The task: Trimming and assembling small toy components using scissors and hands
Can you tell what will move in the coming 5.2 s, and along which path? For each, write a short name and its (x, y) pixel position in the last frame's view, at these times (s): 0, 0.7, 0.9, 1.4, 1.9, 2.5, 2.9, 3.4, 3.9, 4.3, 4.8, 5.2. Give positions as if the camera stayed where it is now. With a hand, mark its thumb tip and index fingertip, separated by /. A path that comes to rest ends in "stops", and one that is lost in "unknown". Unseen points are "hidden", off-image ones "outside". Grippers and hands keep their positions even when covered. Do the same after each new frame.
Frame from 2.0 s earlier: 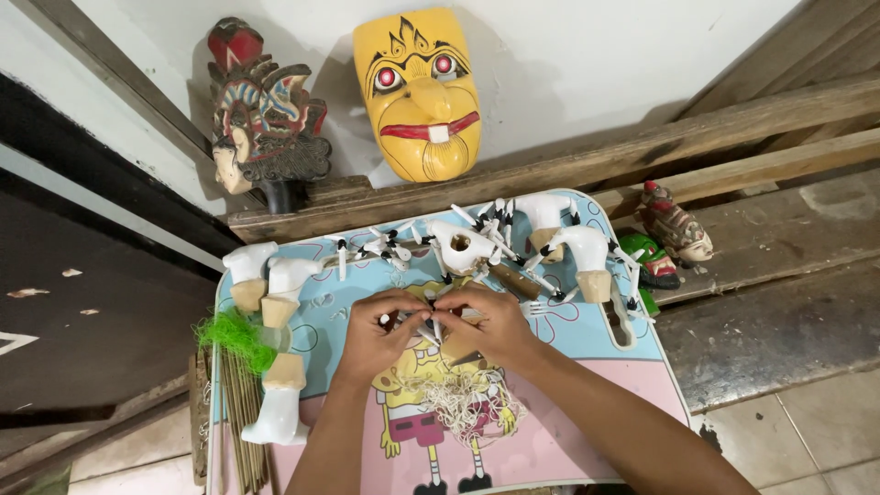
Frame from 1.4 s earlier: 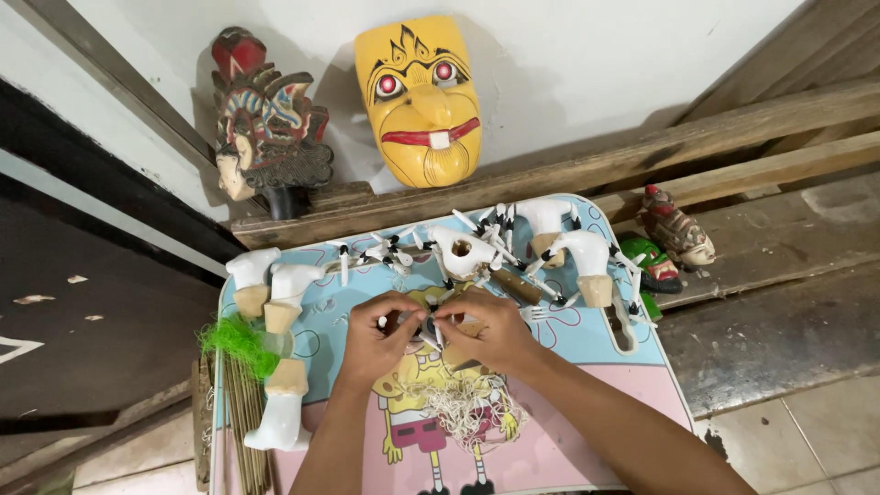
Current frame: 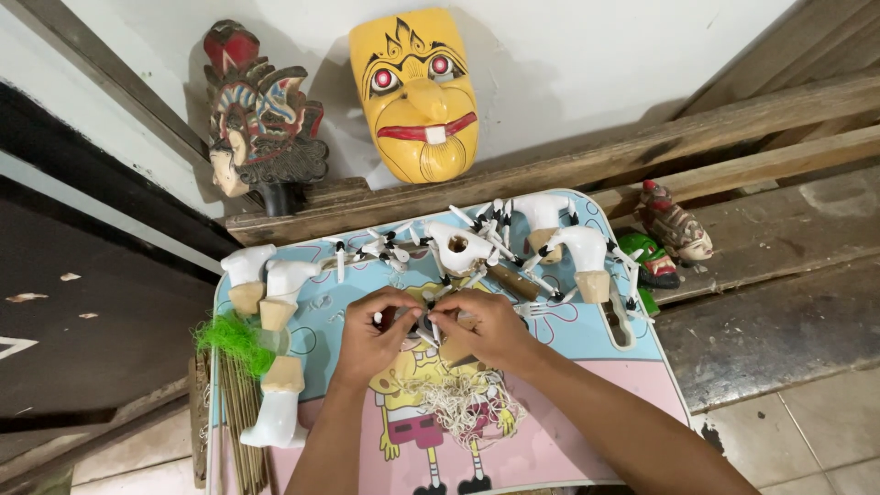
left hand: (420, 308)/(422, 308) (419, 311)/(419, 310) (418, 311)/(420, 309) (423, 315)/(424, 313) (422, 314)/(422, 312) (425, 316)/(423, 312) (428, 319)/(425, 314) (420, 314)/(420, 313) (429, 319)/(428, 317) stops
right hand: (434, 319)/(432, 311) (431, 322)/(427, 313) (431, 322)/(426, 319) (432, 326)/(430, 324) (432, 329)/(432, 327) (431, 332)/(435, 332) (429, 334)/(432, 333) (430, 330)/(430, 330) (423, 342)/(427, 313) stops

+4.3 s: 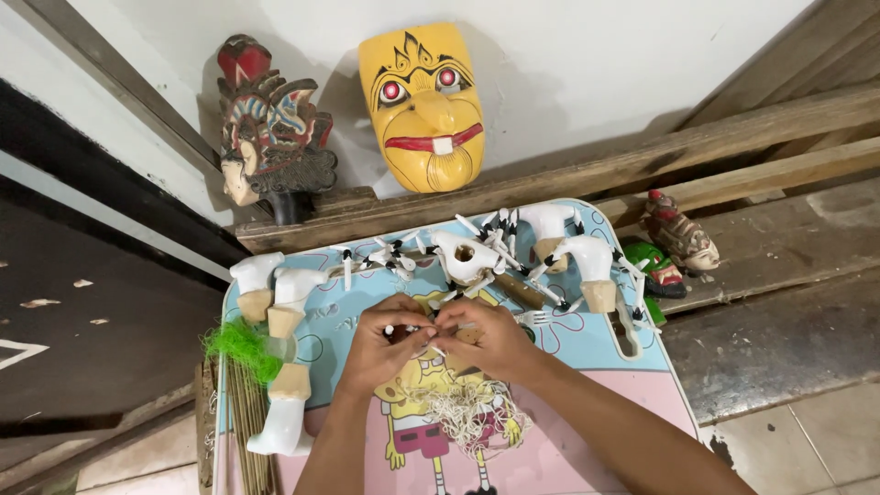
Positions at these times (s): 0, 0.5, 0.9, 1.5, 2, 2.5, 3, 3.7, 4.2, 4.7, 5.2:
left hand: (436, 329)/(434, 325) (438, 331)/(437, 327) (435, 331)/(434, 327) (433, 323)/(432, 320) (431, 320)/(431, 319) (434, 323)/(433, 322) (433, 325)/(434, 323) (439, 328)/(437, 326) (433, 325)/(428, 329) (432, 323)/(428, 322) (424, 322)/(432, 306)
right hand: (432, 345)/(435, 321) (433, 343)/(434, 321) (431, 344)/(434, 324) (436, 329)/(434, 320) (436, 326)/(433, 320) (434, 330)/(437, 323) (434, 332)/(437, 325) (432, 338)/(437, 325) (435, 337)/(438, 327) (436, 324)/(436, 322) (441, 321)/(444, 320)

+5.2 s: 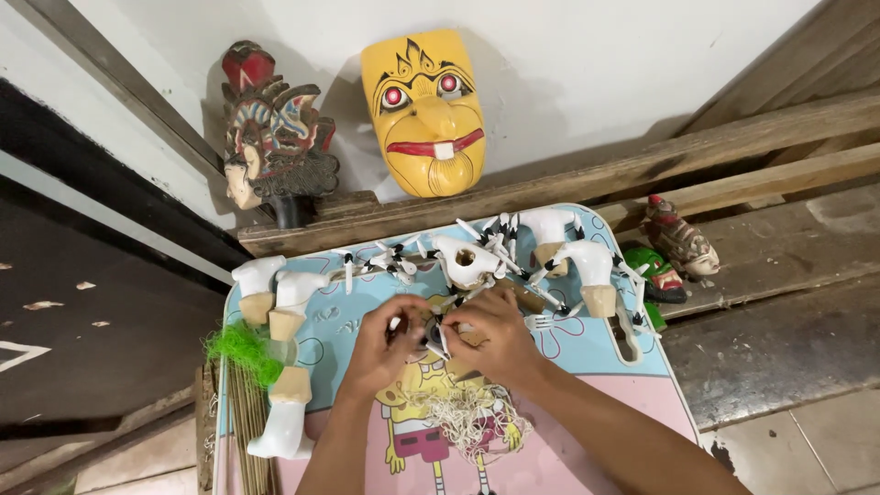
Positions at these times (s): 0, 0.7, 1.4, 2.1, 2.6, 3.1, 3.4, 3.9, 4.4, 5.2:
small white puppet arm piece with black end: (396, 323) (427, 314) (430, 315) (432, 318) (429, 318) (433, 319) (430, 321) (430, 322) (428, 325) (391, 305)
left hand: (425, 327)/(433, 311) (428, 320)/(434, 307) (434, 320)/(436, 306) (434, 322)/(438, 309) (433, 321)/(437, 310) (436, 323)/(440, 311) (438, 327)/(437, 315) (432, 320)/(434, 316) (424, 317)/(425, 311) (378, 296)/(384, 298)
right hand: (442, 326)/(445, 325) (447, 318)/(450, 315) (448, 317)/(449, 316) (445, 319)/(447, 315) (445, 321)/(447, 315) (444, 320)/(449, 307) (445, 322)/(446, 311) (438, 328)/(442, 320) (438, 325)/(440, 317) (451, 315)/(447, 311)

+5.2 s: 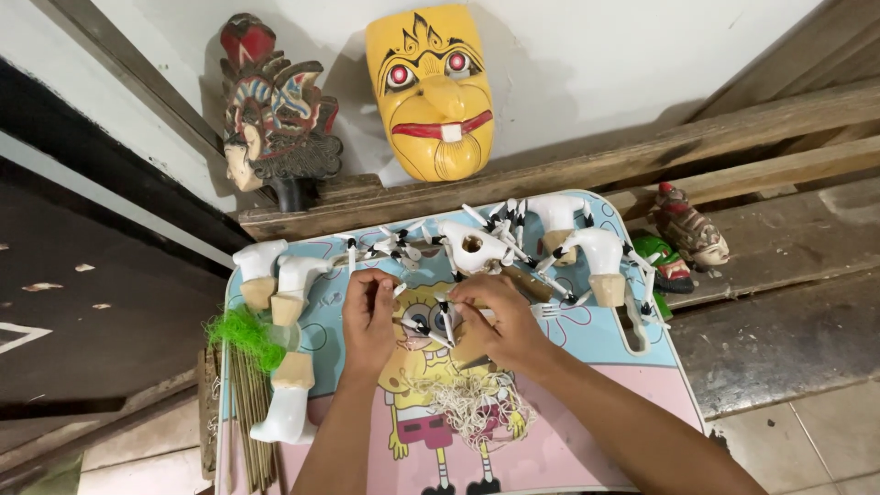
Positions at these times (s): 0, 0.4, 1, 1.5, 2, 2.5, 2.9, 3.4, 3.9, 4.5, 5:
white plastic fork wrapped with string: (543, 311) (543, 311) (543, 311) (543, 311) (543, 311) (543, 311) (495, 308) stops
right hand: (456, 303)/(452, 298) (456, 318)/(462, 317) (480, 304)/(453, 313) (491, 295)/(467, 299) (511, 316)/(505, 308) (507, 320)/(501, 307) (505, 316)/(503, 311) (504, 305)/(495, 303) (497, 313)/(503, 310) (496, 305)/(499, 308) (499, 302)/(488, 309)

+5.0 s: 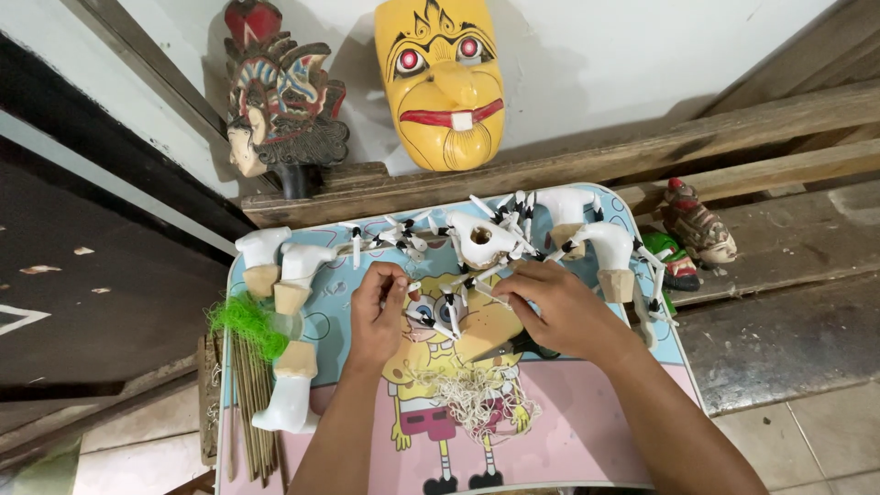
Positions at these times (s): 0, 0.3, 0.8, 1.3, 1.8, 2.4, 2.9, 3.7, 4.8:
small white puppet arm piece with black end: (411, 287) (412, 287) (412, 287) (414, 289) (412, 295) (421, 308) (413, 302) (402, 303) (418, 313)
white plastic fork wrapped with string: (505, 301) (506, 300) (505, 298) (506, 300) (478, 308) (479, 313) (473, 293) (471, 287) (483, 331)
left hand: (401, 279)/(406, 284) (402, 278)/(407, 285) (402, 277)/(407, 283) (404, 278)/(409, 284) (429, 293)/(435, 292) (445, 300)/(451, 301) (441, 295)/(441, 294) (429, 290)/(429, 291) (449, 312)/(443, 310)
right hand: (509, 295)/(498, 301) (510, 290)/(490, 292) (502, 288)/(488, 282) (504, 283)/(494, 275) (485, 301)/(471, 292) (478, 300)/(467, 293) (493, 297)/(485, 298) (495, 302)/(488, 303) (479, 316)/(469, 319)

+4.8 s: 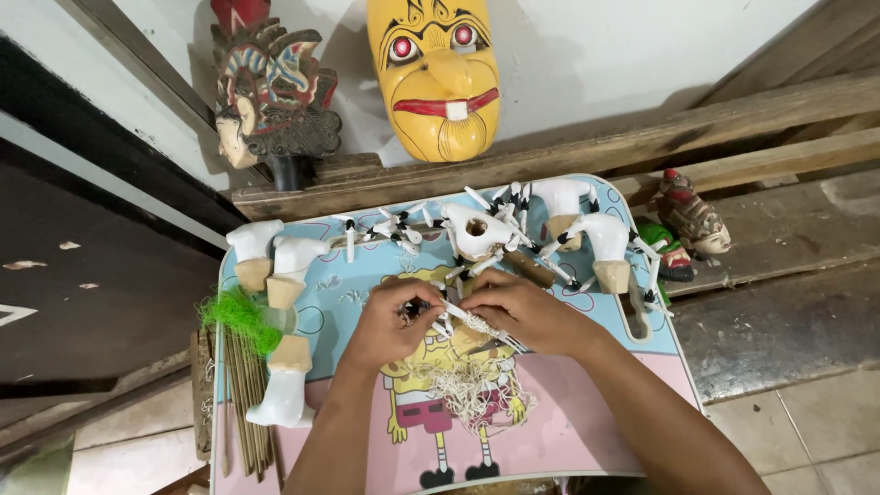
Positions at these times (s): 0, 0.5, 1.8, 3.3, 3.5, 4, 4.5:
right hand: (475, 310)/(465, 313) (471, 316)/(467, 316) (469, 299)/(465, 296) (479, 312)/(460, 315) (478, 314)/(461, 318) (476, 309)/(472, 306) (479, 304)/(472, 297)

